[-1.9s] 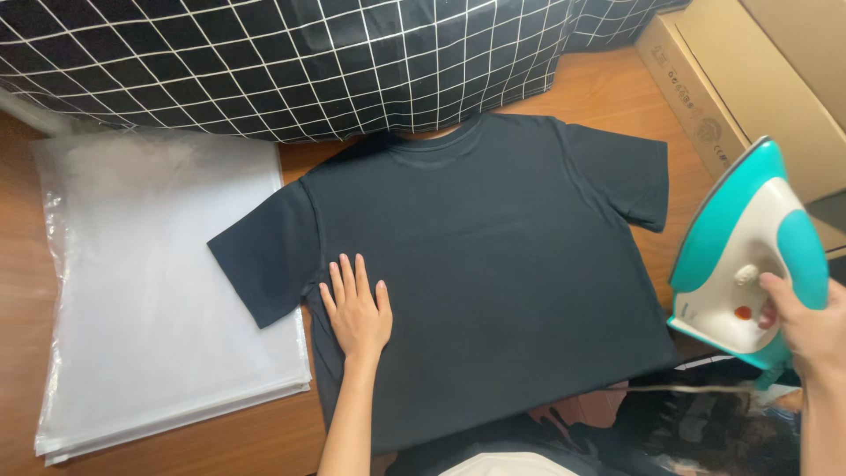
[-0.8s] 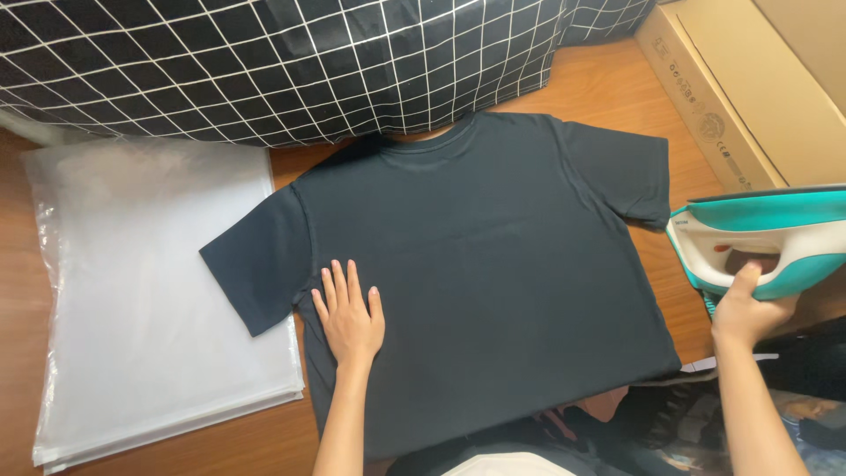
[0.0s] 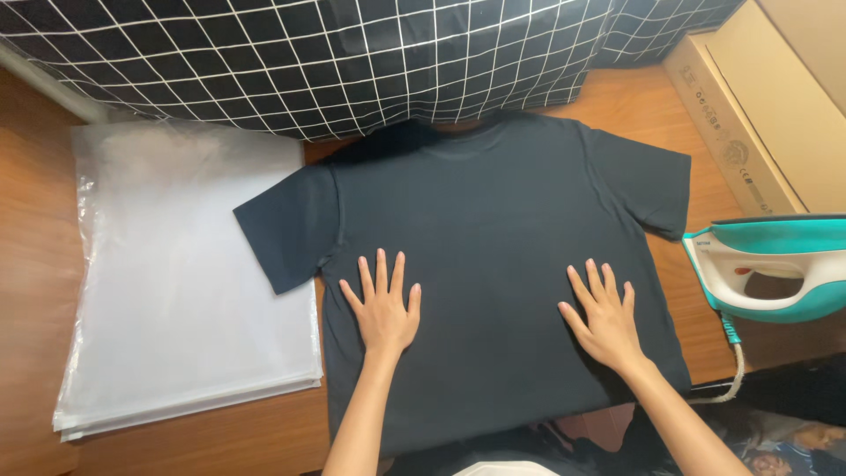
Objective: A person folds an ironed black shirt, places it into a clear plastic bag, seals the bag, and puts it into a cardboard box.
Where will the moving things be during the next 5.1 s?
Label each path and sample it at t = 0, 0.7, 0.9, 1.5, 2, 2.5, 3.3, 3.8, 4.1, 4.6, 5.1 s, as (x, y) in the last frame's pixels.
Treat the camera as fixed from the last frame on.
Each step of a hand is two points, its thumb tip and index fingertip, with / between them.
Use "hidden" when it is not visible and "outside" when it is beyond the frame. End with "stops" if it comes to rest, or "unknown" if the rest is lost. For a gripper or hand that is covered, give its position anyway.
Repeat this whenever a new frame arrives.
black T-shirt: (489, 271) (493, 273) (494, 272) (496, 268) (483, 259) (482, 239) stops
teal and white iron: (773, 264) (773, 264) (773, 264) (773, 264) (773, 264) (773, 264) (789, 261) (733, 222) (493, 275) (394, 243) (412, 317)
left hand: (417, 287)/(401, 255) (337, 318)/(326, 327) (347, 299)/(331, 306) (324, 246)/(327, 247) (324, 223)/(312, 203) (400, 234)/(388, 204) (398, 262)/(378, 232) (308, 219)/(324, 213) (299, 204)/(332, 209) (315, 217)/(333, 213) (334, 234)/(334, 215)
right hand: (563, 305)/(568, 271) (645, 274)/(689, 284) (644, 264)/(678, 282) (663, 209)/(656, 207) (620, 184)/(637, 177) (556, 200)/(569, 172) (760, 288)/(771, 290) (776, 267)/(789, 277) (522, 271)/(528, 273) (411, 243)/(413, 231) (438, 339)/(432, 308)

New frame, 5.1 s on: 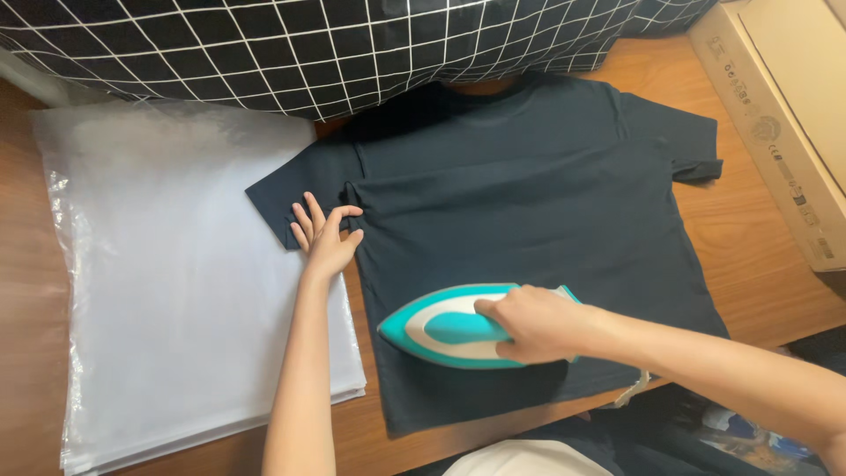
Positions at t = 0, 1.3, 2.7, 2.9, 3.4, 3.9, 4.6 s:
teal and white iron: (473, 327) (485, 355) (544, 269) (541, 224) (579, 309) (591, 260) (626, 301)
left hand: (360, 232)/(358, 211) (354, 236)/(357, 218) (415, 222)/(426, 205) (433, 218)/(446, 205) (468, 245)/(468, 213) (478, 234)/(482, 213) (489, 239)/(493, 210)
right hand: (506, 349)/(489, 314) (517, 378)/(508, 357) (579, 280)/(554, 253) (569, 222)/(549, 204) (616, 336)/(585, 310) (629, 264)/(605, 241) (661, 327)/(643, 301)

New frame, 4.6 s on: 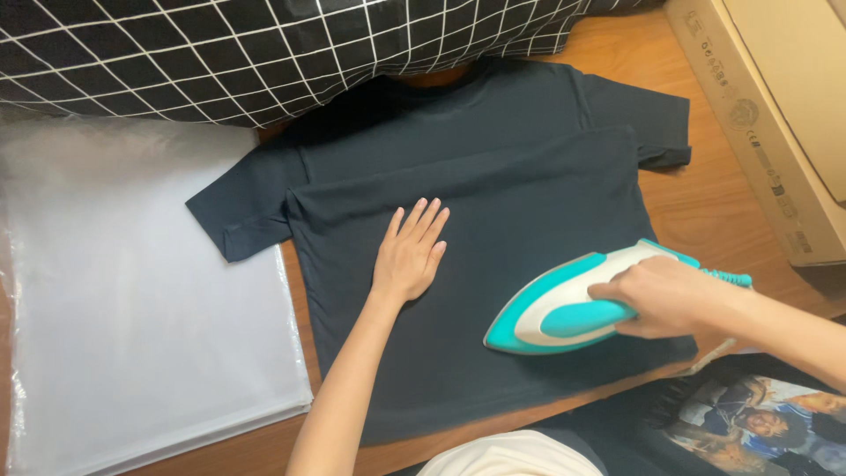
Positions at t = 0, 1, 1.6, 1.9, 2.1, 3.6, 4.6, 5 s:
teal and white iron: (584, 303) (609, 247) (616, 333) (480, 324) (454, 320) (500, 335) (511, 351) (569, 340)
left hand: (441, 242)/(446, 210) (478, 232)/(477, 200) (425, 253)/(420, 221) (366, 260)/(352, 233) (370, 258)/(345, 231) stops
right hand: (622, 329)/(605, 301) (653, 260)/(634, 236) (624, 311)/(620, 324) (474, 293)/(474, 301) (436, 286)/(442, 303) (500, 310)/(497, 323) (513, 329)/(510, 342) (577, 315)/(573, 328)

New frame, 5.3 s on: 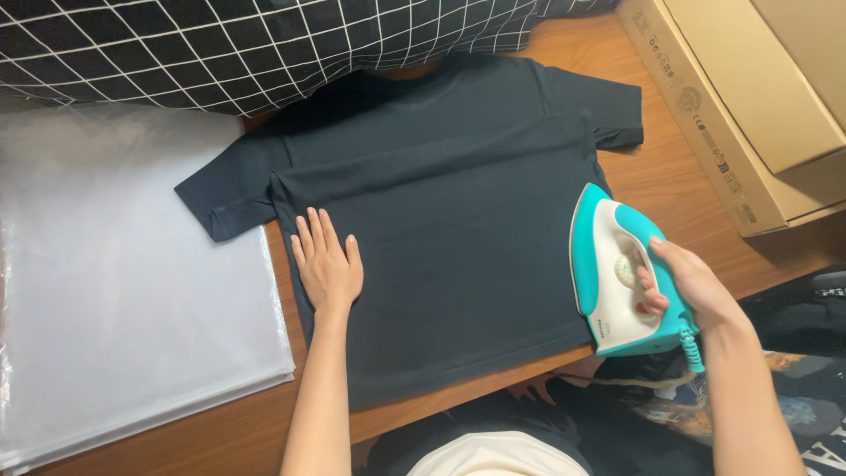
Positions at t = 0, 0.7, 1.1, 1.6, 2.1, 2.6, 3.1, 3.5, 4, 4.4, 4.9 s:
teal and white iron: (624, 275) (482, 268) (603, 236) (467, 279) (333, 262) (372, 314) (393, 336) (445, 292) (598, 258) (504, 274) (355, 262)
left hand: (348, 238)/(320, 212) (350, 236)/(324, 212) (351, 237)/(323, 212) (280, 223)/(260, 192) (241, 211)/(279, 206) (275, 212)/(283, 201) (285, 208)/(281, 197) (350, 241)/(329, 216) (354, 243)/(328, 215) (318, 232)/(319, 219) (234, 249)/(244, 225)
right hand: (650, 240)/(646, 270) (479, 239)/(481, 255) (617, 191)/(609, 212) (480, 240)/(478, 254) (327, 243)/(335, 256) (380, 318)/(388, 328) (404, 340)/(414, 348) (441, 261)/(442, 281) (621, 214)/(607, 236) (507, 240)/(502, 255) (336, 242)/(344, 257)

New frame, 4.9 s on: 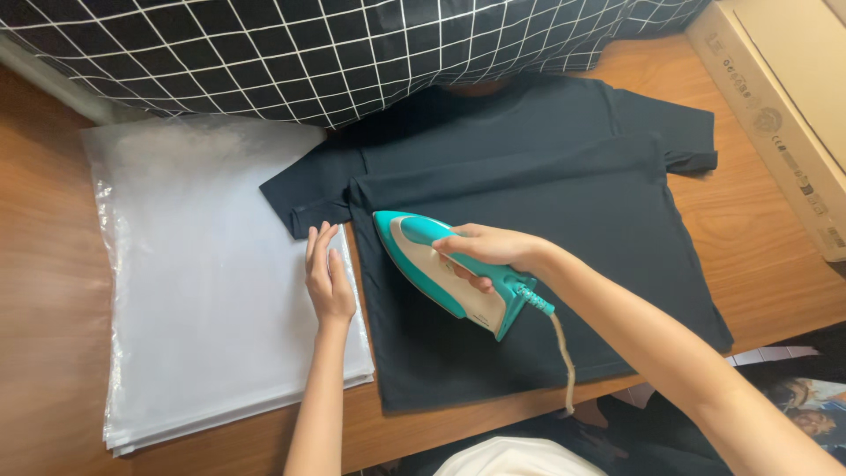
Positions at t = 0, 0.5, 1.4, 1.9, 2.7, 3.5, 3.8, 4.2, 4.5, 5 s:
black T-shirt: (522, 225) (522, 225) (522, 225) (522, 225) (522, 225) (518, 237) (521, 242) (522, 248) (522, 258) (517, 261)
teal and white iron: (449, 268) (482, 346) (672, 273) (782, 229) (811, 222) (802, 218) stops
left hand: (330, 251)/(337, 229) (392, 250)/(396, 230) (427, 256)/(399, 230) (426, 258)/(399, 231) (426, 260)/(400, 233) (436, 224)/(417, 190) (444, 242)/(425, 210) (457, 297)/(436, 266) (459, 312)/(441, 282) (501, 247)/(493, 215)
right hand: (435, 248)/(440, 263) (492, 361)/(505, 362) (691, 229)/(684, 248) (809, 240)/(829, 268) (817, 247)/outside (571, 207)/(578, 173) (575, 224)/(577, 195) (592, 277)/(593, 245) (597, 290)/(601, 262) (502, 241)/(490, 212)

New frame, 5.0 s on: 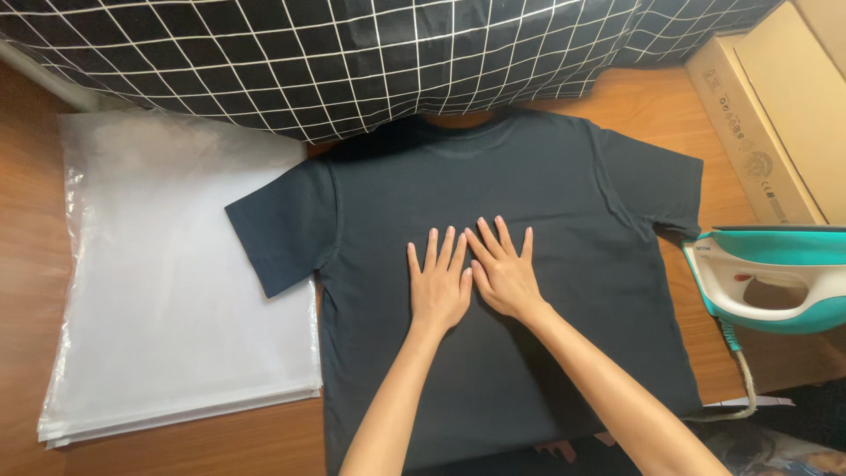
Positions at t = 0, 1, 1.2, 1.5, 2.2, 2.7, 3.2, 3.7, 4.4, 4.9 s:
black T-shirt: (492, 284) (490, 299) (488, 299) (488, 299) (496, 311) (484, 320) (486, 426) outside outside outside
left hand: (470, 270)/(465, 237) (468, 282)/(460, 246) (431, 234)/(418, 201) (389, 177)/(375, 148) (387, 177)/(381, 174) (400, 247)/(438, 239) outside outside outside outside
right hand: (473, 264)/(464, 234) (499, 271)/(488, 242) (518, 219)/(509, 193) (537, 162)/(532, 137) (569, 161)/(579, 178) (563, 224)/(549, 225) (565, 460)/(516, 440) outside outside outside

